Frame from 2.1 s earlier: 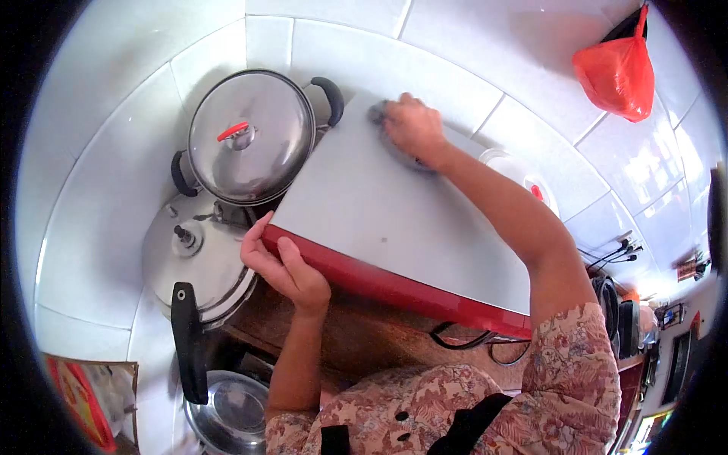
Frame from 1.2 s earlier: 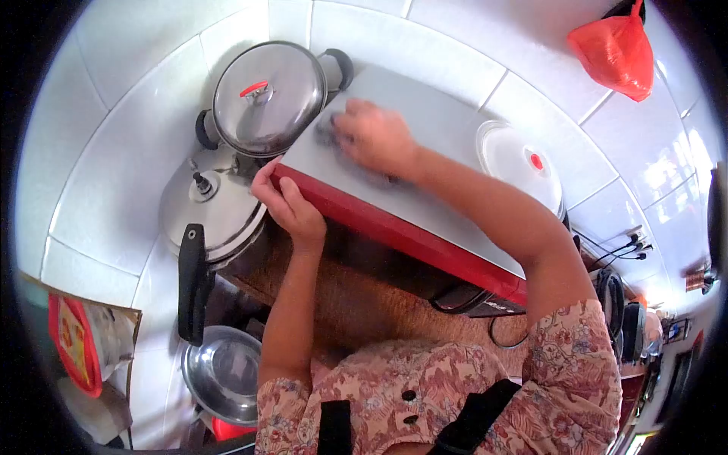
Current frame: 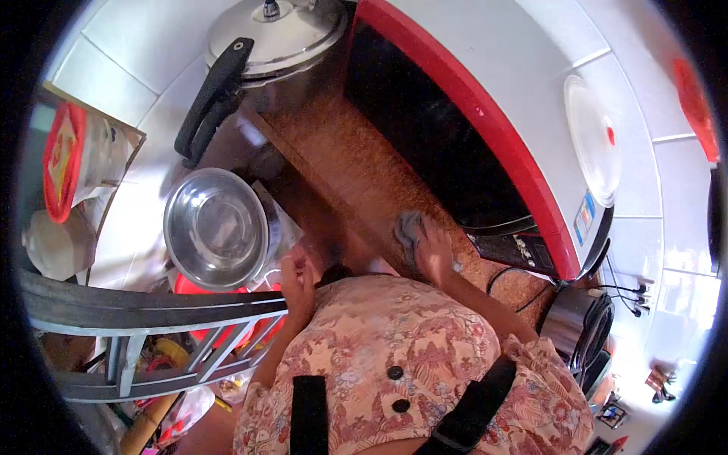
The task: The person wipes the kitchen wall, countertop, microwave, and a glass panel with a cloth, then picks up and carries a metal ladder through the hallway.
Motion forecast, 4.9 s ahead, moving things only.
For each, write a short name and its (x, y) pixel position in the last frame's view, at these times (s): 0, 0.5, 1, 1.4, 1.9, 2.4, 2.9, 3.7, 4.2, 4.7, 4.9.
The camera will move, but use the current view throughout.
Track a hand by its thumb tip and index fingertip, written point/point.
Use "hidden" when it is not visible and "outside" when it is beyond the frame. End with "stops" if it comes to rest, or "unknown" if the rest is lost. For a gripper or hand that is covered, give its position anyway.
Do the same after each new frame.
grey cleaning cloth: (408, 233) (326, 115) (337, 178) (381, 218) (302, 166) hidden hidden hidden hidden (56, 97) hidden
left hand: (306, 266)/(301, 257) (293, 308)/(290, 303) (314, 314)/(311, 308) (316, 302)/(311, 297) (258, 300)/(256, 295) (236, 293)/(234, 292) (224, 295)/(213, 289) (99, 307)/(77, 342) stops
right hand: (419, 244)/(418, 224) (332, 128)/(331, 110) (354, 192)/(339, 177) (394, 234)/(384, 219) (316, 173)/(305, 149) unknown

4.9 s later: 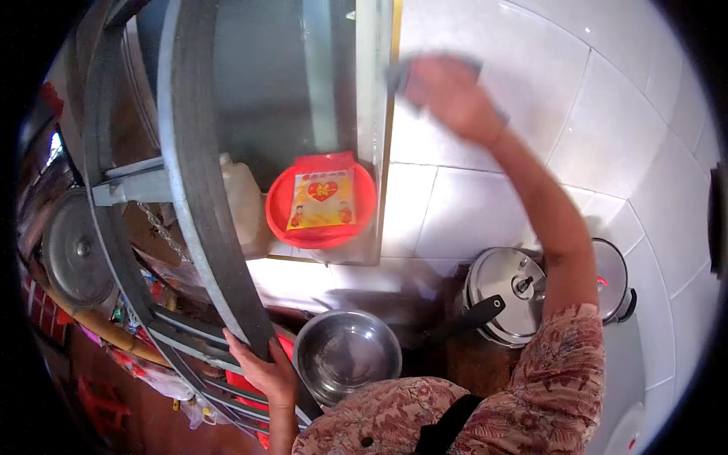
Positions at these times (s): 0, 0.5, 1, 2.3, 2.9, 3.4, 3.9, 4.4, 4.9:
grey cleaning cloth: (407, 75) (440, 52) (493, 27) (294, 18) (350, 73) outside outside outside (267, 126)
left hand: (269, 342)/(224, 330) (269, 342)/(224, 331) (270, 344)/(223, 332) (275, 349)/(230, 330) (283, 349)/(243, 334) (280, 350)/(242, 332) (279, 350)/(246, 334) (282, 352)/(245, 334) (278, 360)/(247, 344)
right hand: (429, 98)/(412, 85) (453, 82)/(446, 64) (508, 53)/(498, 34) (304, 30)/(298, 17) (344, 95)/(354, 73) outside (338, 14)/outside outside (285, 136)/(268, 131)

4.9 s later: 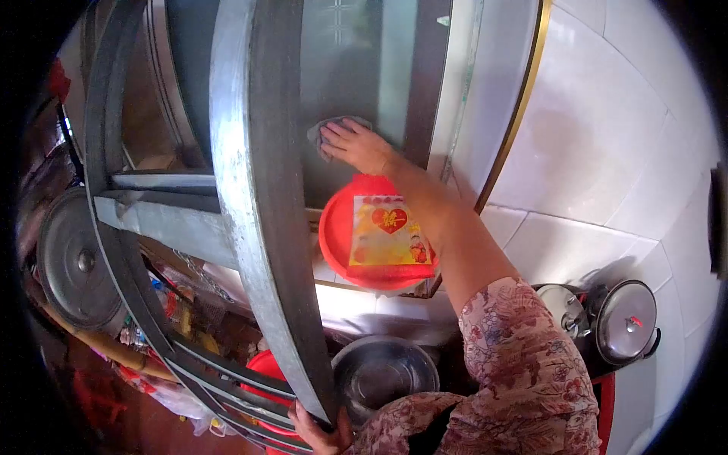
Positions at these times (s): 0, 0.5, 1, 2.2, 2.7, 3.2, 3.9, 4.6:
grey cleaning cloth: (325, 134) (395, 47) (378, 113) outside (313, 100) (341, 112) (392, 136) (452, 243)
metal folding ladder: (199, 256) (199, 256) (199, 256) (199, 256) (199, 256) (199, 256) (199, 256) (208, 324)
left hand: (332, 409)/(298, 394) (341, 409)/(295, 400) (341, 410)/(294, 396) (340, 412)/(307, 395) (331, 413)/(309, 397) (345, 416)/(306, 395) (340, 413)/(304, 399) (346, 416)/(308, 400)
right hand: (346, 149)/(326, 141) (401, 24)/outside (387, 137)/(373, 113) outside (304, 130)/(285, 123) (371, 62)/(356, 44) (396, 119)/(390, 106) (462, 196)/(425, 174)

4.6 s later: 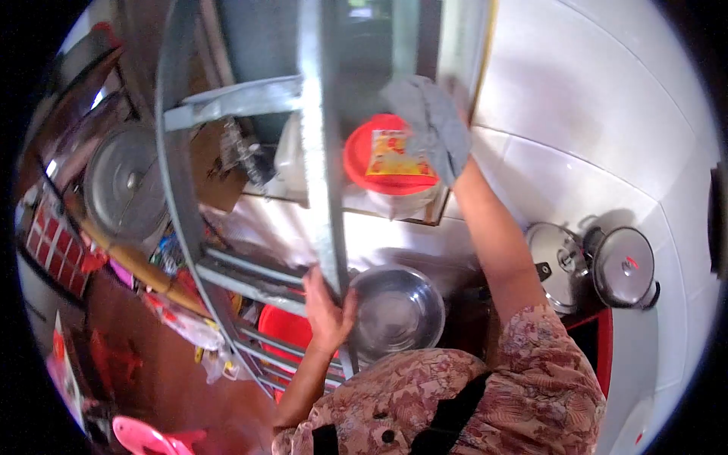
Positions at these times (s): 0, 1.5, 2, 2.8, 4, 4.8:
grey cleaning cloth: (430, 123) (358, 90) (329, 105) (140, 279) hidden hidden
metal folding ladder: (250, 193) (273, 279) (255, 292) (199, 372) (129, 423) (147, 449)
left hand: (351, 291)/(319, 264) (288, 295)/(283, 295) (276, 336)/(274, 331) (238, 425)/(242, 417) outside/(149, 433) unknown
right hand: (430, 88)/(409, 81) (322, 43)/(319, 39) (301, 37)/(282, 42) unknown

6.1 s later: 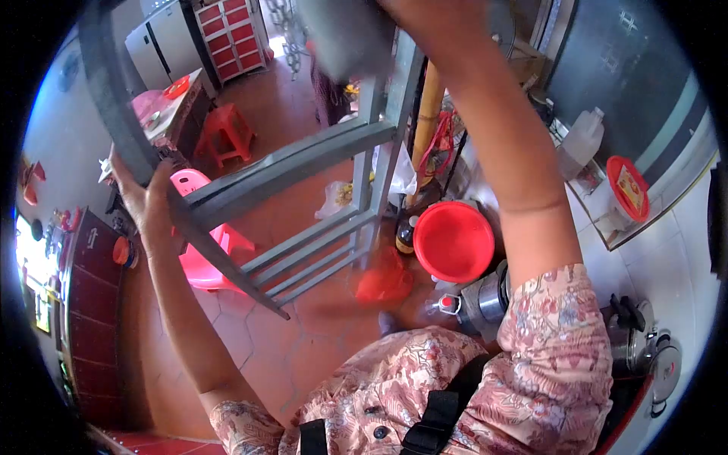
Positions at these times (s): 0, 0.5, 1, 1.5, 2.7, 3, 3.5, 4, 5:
grey cleaning cloth: (347, 34) (495, 203) (515, 317) (524, 425) hidden hidden hidden hidden hidden
metal folding ladder: (284, 176) (295, 173) (310, 175) (278, 188) (179, 196) (182, 180) (184, 179) (140, 198) (126, 192)
left hand: (162, 159)/(126, 141) (139, 191)/(126, 193) (254, 157)/(226, 140) (216, 166)/(187, 148) (120, 221)/(96, 207) (121, 211)/(109, 202) (122, 220)/(119, 210) (92, 226)/(102, 207) (86, 198)/(103, 175)
right hand: outside (504, 187)/(487, 179) (532, 299)/(534, 297) (539, 415)/(553, 409) (294, 90)/(304, 73) (292, 96)/(283, 80) (291, 99)/(296, 83) (234, 129)/(259, 98) (197, 205)/(233, 135)

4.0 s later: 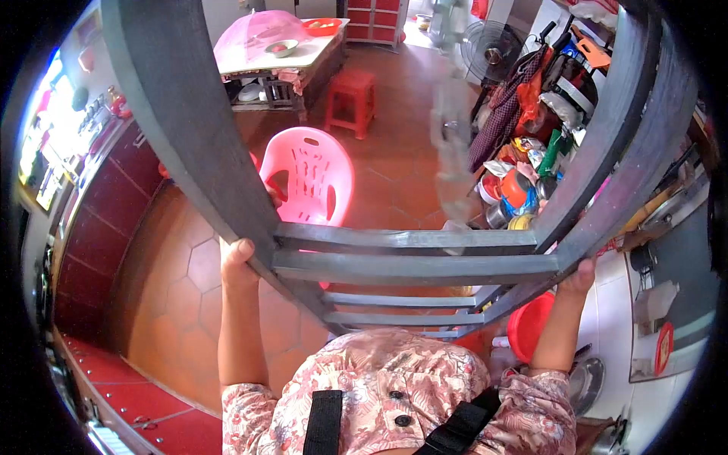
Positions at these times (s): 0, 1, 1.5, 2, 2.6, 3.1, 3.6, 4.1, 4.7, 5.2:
metal folding ladder: (409, 256) (405, 246) (425, 306) (476, 194) (483, 74) (458, 35) (423, 12) (427, 5) outside outside
left hand: (246, 239)/(258, 188) (230, 160)/(269, 121) (293, 179)/(342, 151) (394, 103)/(434, 117) (428, 74)/(449, 86) (416, 52)/(434, 62) (394, 34)/(408, 40) (400, 18)/(413, 24) (409, 13)/(420, 19) (425, 7)/(433, 12)
right hand: (579, 261)/(578, 213) (558, 354)/(593, 287) (525, 438)/(593, 394) (531, 337)/(603, 313) (495, 144)/(546, 139) (463, 48)/(499, 51) (412, 6)/(444, 8) outside/(437, 1) outside outside

